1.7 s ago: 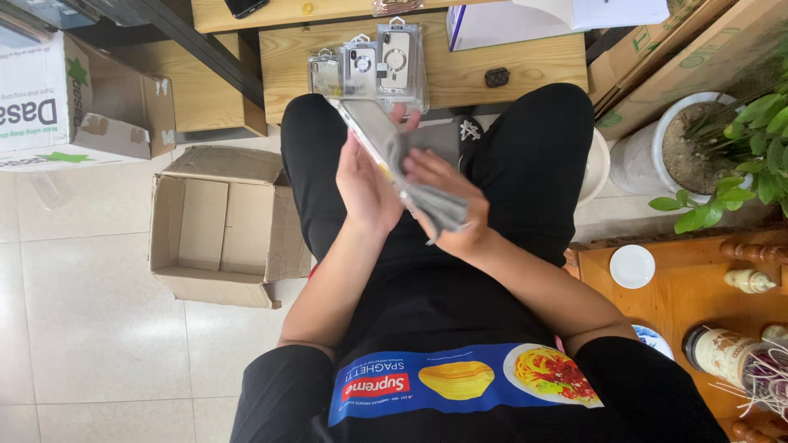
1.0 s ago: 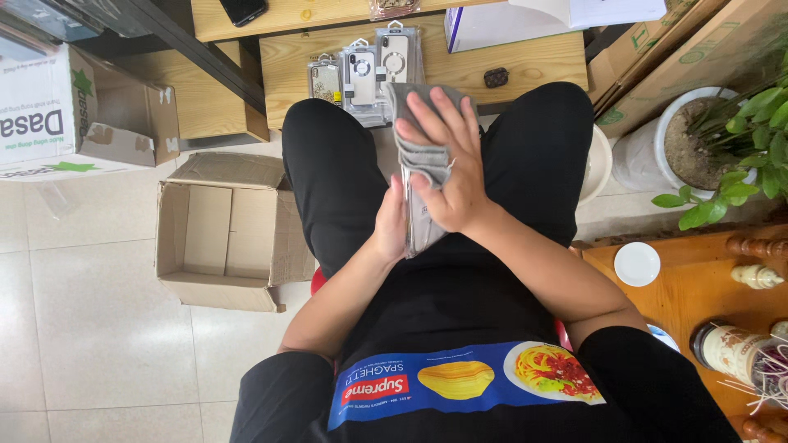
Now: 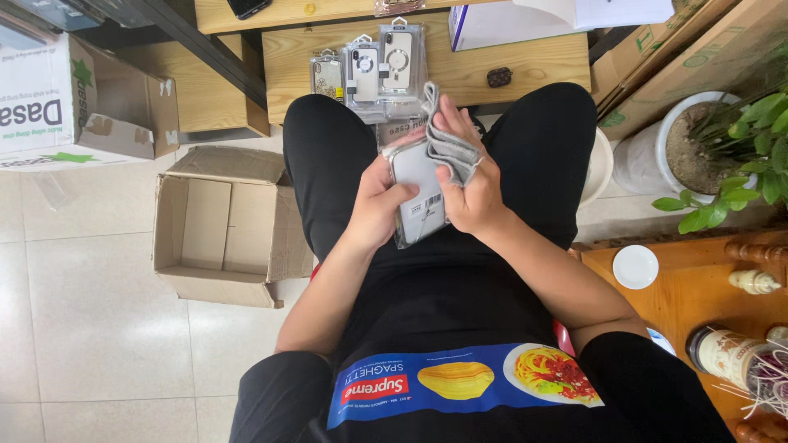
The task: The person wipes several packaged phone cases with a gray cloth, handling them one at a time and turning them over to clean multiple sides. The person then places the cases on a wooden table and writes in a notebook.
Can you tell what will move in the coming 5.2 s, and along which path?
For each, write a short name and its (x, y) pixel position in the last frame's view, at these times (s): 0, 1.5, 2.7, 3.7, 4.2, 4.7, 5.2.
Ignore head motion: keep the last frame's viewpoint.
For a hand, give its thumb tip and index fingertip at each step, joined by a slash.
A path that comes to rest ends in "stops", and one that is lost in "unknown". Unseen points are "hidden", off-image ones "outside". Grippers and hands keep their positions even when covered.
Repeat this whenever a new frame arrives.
gray cloth: (449, 145) (453, 146) (464, 145) (424, 141) (407, 187) (467, 149) (443, 131)
bagged silver floral phone case: (416, 191) (414, 174) (412, 206) (412, 221) (371, 116) (397, 154) (420, 166)
left hand: (418, 187)/(419, 135) (418, 193)/(440, 174) (416, 207)/(405, 131) (374, 161)/(419, 139) (338, 107)/(345, 69) (398, 174)/(400, 102) (415, 203)/(441, 157)
right hand: (439, 174)/(436, 122) (453, 154)/(434, 140) (466, 149)/(459, 178) (392, 207)/(381, 154) (394, 248)/(374, 217) (478, 192)/(448, 143) (450, 131)/(429, 119)

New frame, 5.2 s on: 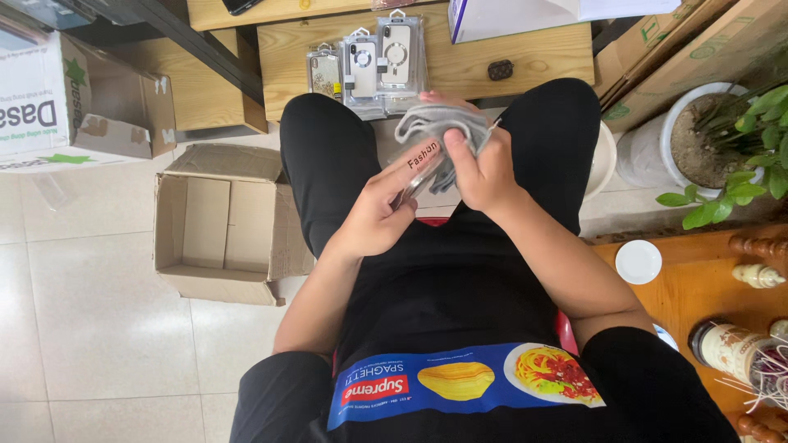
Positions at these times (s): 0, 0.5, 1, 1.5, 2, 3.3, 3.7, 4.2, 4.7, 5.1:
gray cloth: hidden (487, 21) outside outside outside outside outside stops
bagged silver floral phone case: (416, 172) (395, 100) outside outside outside outside outside outside outside outside
stack of bagged pinkish phone cases: (394, 2) (394, 2) hidden hidden hidden hidden outside outside outside outside
left hand: (413, 205)/(438, 160) (376, 113)/(381, 76) outside outside outside outside outside outside outside outside
right hand: (447, 133)/(426, 120) (517, 32)/(513, 46) outside/(477, 4) outside outside outside outside outside outside outside

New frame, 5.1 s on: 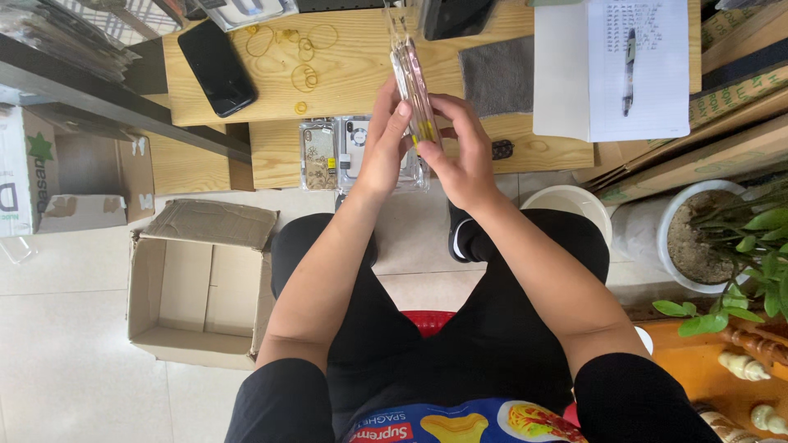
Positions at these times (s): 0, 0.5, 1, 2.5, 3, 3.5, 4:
bagged silver floral phone case: (405, 89) (402, 86) (401, 84) (428, 104) (460, 102) (478, 87) (440, 109)
stack of bagged pinkish phone cases: (419, 86) (414, 88) (417, 84) (416, 108) (427, 106) (448, 91) (430, 112)
yellow rubber band: (300, 107) (300, 107) (300, 107) (322, 96) (393, 121) (374, 109) (374, 81)
left hand: (408, 109)/(412, 74) (421, 114)/(414, 83) (430, 116)/(404, 75) (336, 97)/(335, 98) (408, 126)/(405, 124) (375, 110)/(366, 110) (374, 105)/(358, 81)
right hand: (423, 146)/(428, 104) (432, 132)/(439, 97) (416, 150)/(429, 102) (442, 143)/(450, 115) (466, 139)/(445, 106) (486, 125)/(447, 90) (451, 153)/(446, 100)

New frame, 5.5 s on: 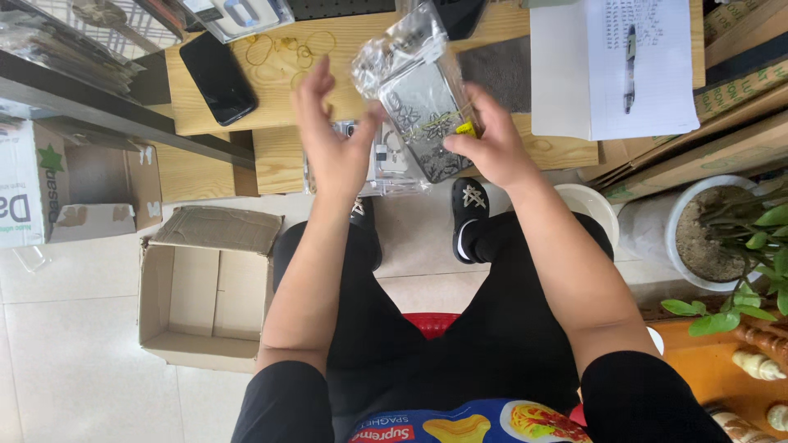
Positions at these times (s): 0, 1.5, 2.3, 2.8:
bagged silver floral phone case: (425, 117) (380, 80) stops
stack of bagged pinkish phone cases: (421, 121) (380, 84) stops
open white notebook: (609, 68) (609, 68) (618, 165) (473, 318)
black and white pen: (629, 69) (662, 87) (757, 235) (695, 437)
left hand: (378, 114)/(328, 65) (383, 82)/(353, 61) (398, 232)/(387, 205) (319, 293)/(314, 261)
right hand: (444, 146)/(443, 96) (650, 108)/(642, 106) (668, 212)/(689, 230) (578, 360)/(606, 406)

